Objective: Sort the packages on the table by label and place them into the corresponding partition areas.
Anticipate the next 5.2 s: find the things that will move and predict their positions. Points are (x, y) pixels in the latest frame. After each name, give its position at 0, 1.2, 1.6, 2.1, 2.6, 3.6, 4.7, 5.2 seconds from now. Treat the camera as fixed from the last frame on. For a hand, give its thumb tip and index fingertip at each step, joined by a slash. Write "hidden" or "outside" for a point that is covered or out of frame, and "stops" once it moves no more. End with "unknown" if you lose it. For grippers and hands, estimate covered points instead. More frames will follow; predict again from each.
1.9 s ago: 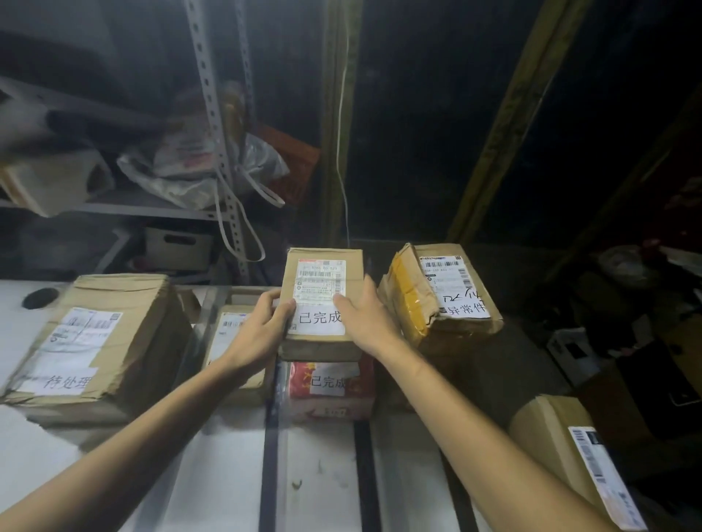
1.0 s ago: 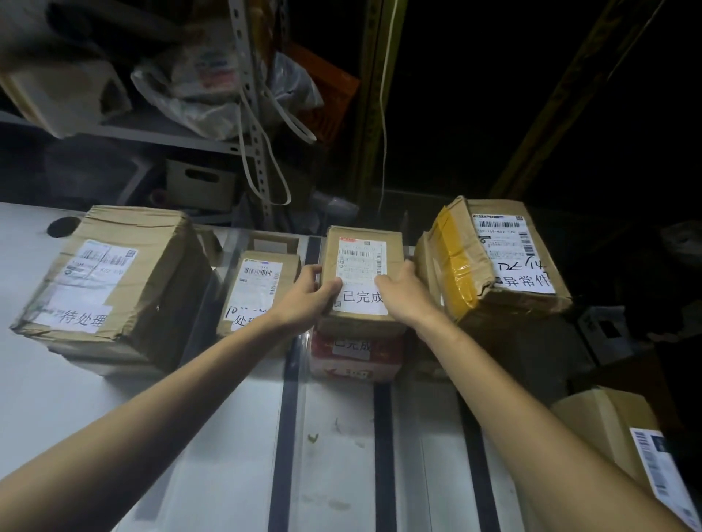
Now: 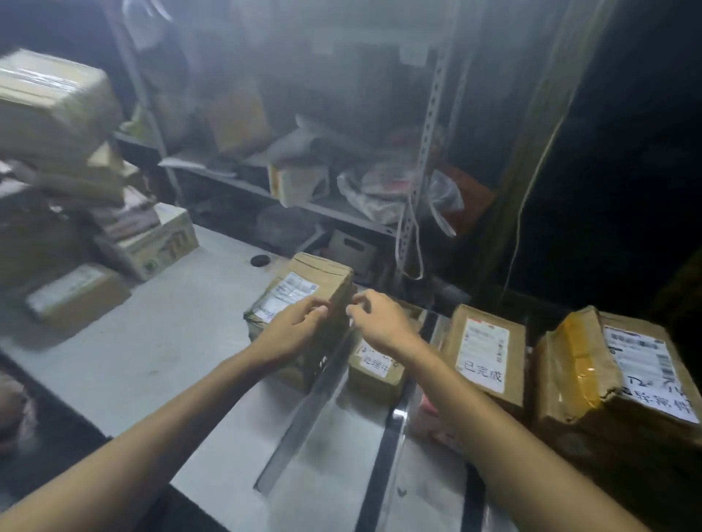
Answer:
large taped cardboard box marked 8685: (49, 108) (49, 108) (49, 108) (49, 108) (48, 104) (30, 113) (177, 209) (269, 235)
left hand: (330, 304)/(336, 307) (27, 260)/(46, 261) (15, 196)/(32, 196) outside outside outside (93, 179)/(123, 153) unknown
right hand: (348, 304)/(351, 300) (71, 251)/(83, 257) (87, 201)/(91, 207) (58, 106)/(93, 120) (38, 78)/(84, 110) (49, 97)/(40, 109) (137, 186)/(203, 201) unknown

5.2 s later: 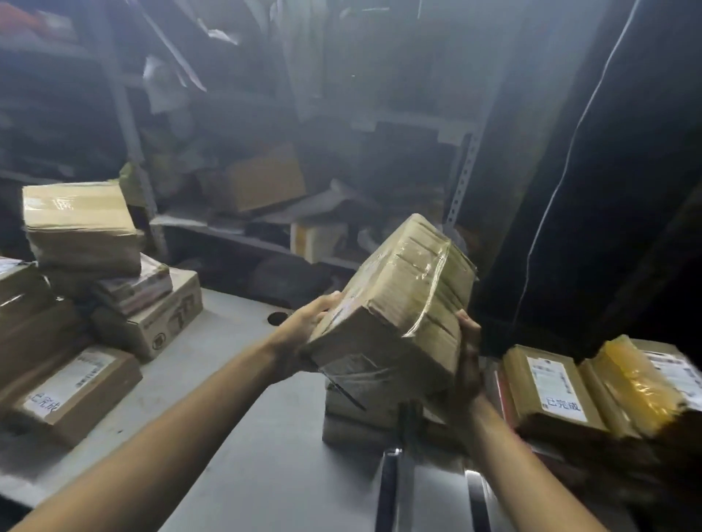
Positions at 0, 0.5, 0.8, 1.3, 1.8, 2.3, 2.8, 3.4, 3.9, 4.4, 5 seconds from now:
large taped cardboard box marked 8685: (381, 304) (469, 320) (506, 328) (508, 330) (525, 299) (567, 299) (588, 310) (557, 352) (568, 352) (581, 354) (581, 354)

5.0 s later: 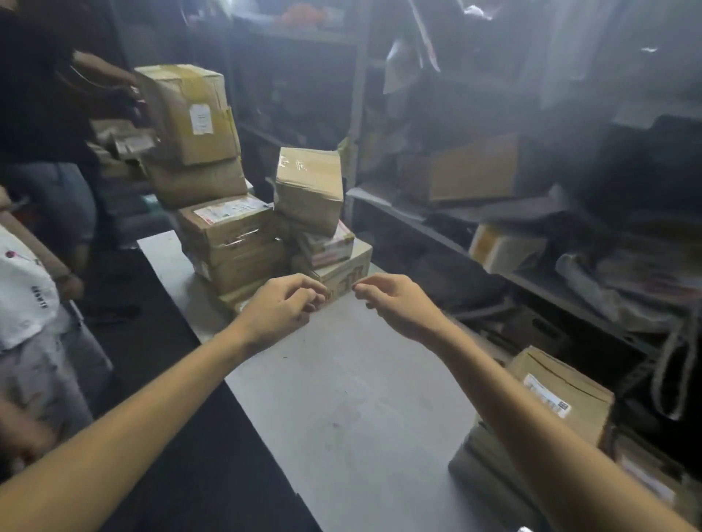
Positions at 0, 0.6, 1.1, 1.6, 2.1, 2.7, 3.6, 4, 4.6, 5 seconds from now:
worn cardboard box labeled 处理中: (309, 189) (309, 189) (308, 179) (327, 166) (382, 212) (425, 250) (602, 336) (641, 382) outside outside
left hand: (308, 290)/(327, 293) (287, 212)/(289, 201) (290, 193)/(280, 172) (314, 177)/(311, 146) (377, 203)/(388, 175) (406, 201)/(392, 194) (529, 295)/(509, 299) unknown
right hand: (357, 284)/(351, 289) (337, 209)/(336, 214) (324, 188)/(338, 184) (337, 173)/(352, 182) (379, 216)/(409, 205) (448, 245)/(444, 249) unknown

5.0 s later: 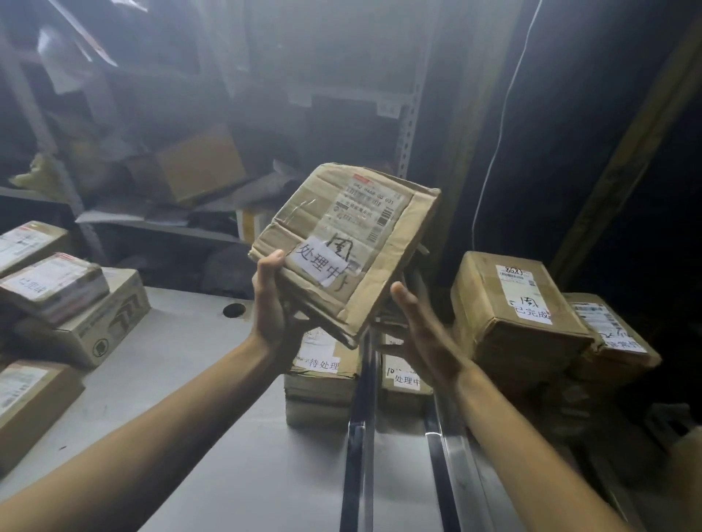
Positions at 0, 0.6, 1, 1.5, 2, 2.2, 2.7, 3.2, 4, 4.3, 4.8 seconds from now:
worn cardboard box labeled 处理中: (346, 250) (357, 271) (372, 269) (415, 287) (414, 317) (413, 317) (415, 314) (420, 302) (418, 315) (419, 318) (410, 318)
left hand: (286, 251)/(313, 251) (336, 279)/(320, 221) (353, 275)/(333, 220) (402, 285)/(383, 258) (402, 293)/(378, 277) (399, 304)/(376, 281) (396, 298)/(384, 275) (393, 291)/(385, 272) (409, 316)/(413, 289) (408, 326)/(399, 295) (401, 314)/(396, 287)
right hand: (385, 292)/(392, 265) (396, 303)/(398, 281) (408, 298)/(408, 282) (442, 287)/(436, 275) (432, 313)/(434, 289) (421, 318)/(430, 303) (419, 312)/(429, 303) (421, 303)/(429, 297) (396, 330)/(411, 301) (397, 336)/(404, 301) (393, 326)/(395, 306)

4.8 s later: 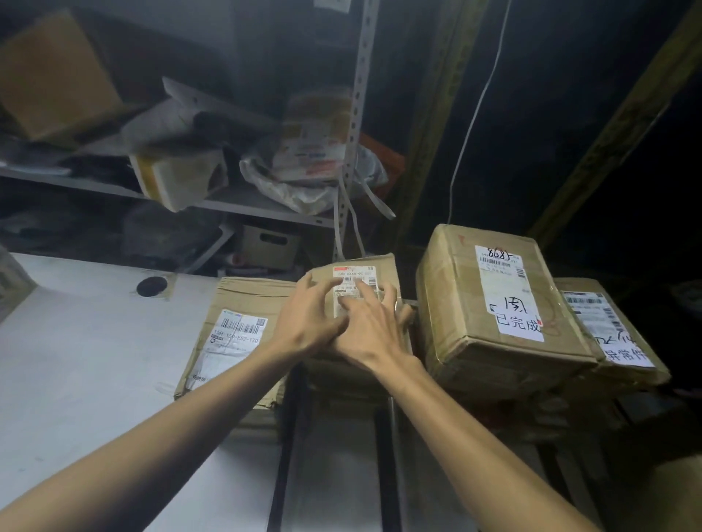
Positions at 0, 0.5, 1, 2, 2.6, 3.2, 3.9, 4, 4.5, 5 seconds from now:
worn cardboard box labeled 处理中: (353, 324) (361, 328) (367, 343) stops
small box with red-printed tape labeled 已完成: outside outside outside outside outside outside outside (3, 285) (60, 318) (134, 356)
left hand: (343, 314)/(340, 274) (350, 330)/(353, 293) (309, 308)/(311, 286) outside outside outside outside outside outside (35, 350)/(51, 329)
right hand: (330, 332)/(338, 300) (343, 343)/(355, 309) (326, 304)/(327, 282) outside outside outside outside outside outside/(11, 263) (80, 399)/(115, 363)

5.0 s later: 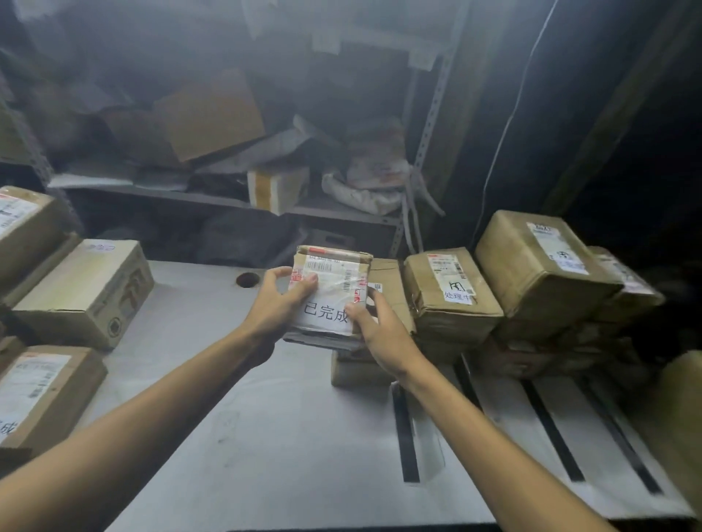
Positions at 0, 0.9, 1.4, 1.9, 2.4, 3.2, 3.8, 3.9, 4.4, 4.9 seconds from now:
small box with red-printed tape labeled 已完成: (328, 296) (474, 283) (523, 218) (591, 209) (567, 216) (624, 212) hidden hidden hidden hidden
left hand: (317, 274)/(299, 270) (480, 260)/(454, 262) (512, 198)/(493, 204) (569, 193)/(551, 204) (541, 196)/(525, 212) (559, 195)/(550, 197) (225, 318)/(233, 312) (162, 341)/(185, 333) (62, 321)/(87, 316) (63, 283)/(72, 273)
right hand: (347, 301)/(349, 286) (513, 281)/(503, 271) (559, 214)/(549, 213) (620, 201)/(606, 209) (584, 208)/(571, 228) (559, 203)/(539, 197) (264, 300)/(242, 298) (219, 317)/(200, 316) (122, 297)/(119, 300) (107, 274)/(110, 274)

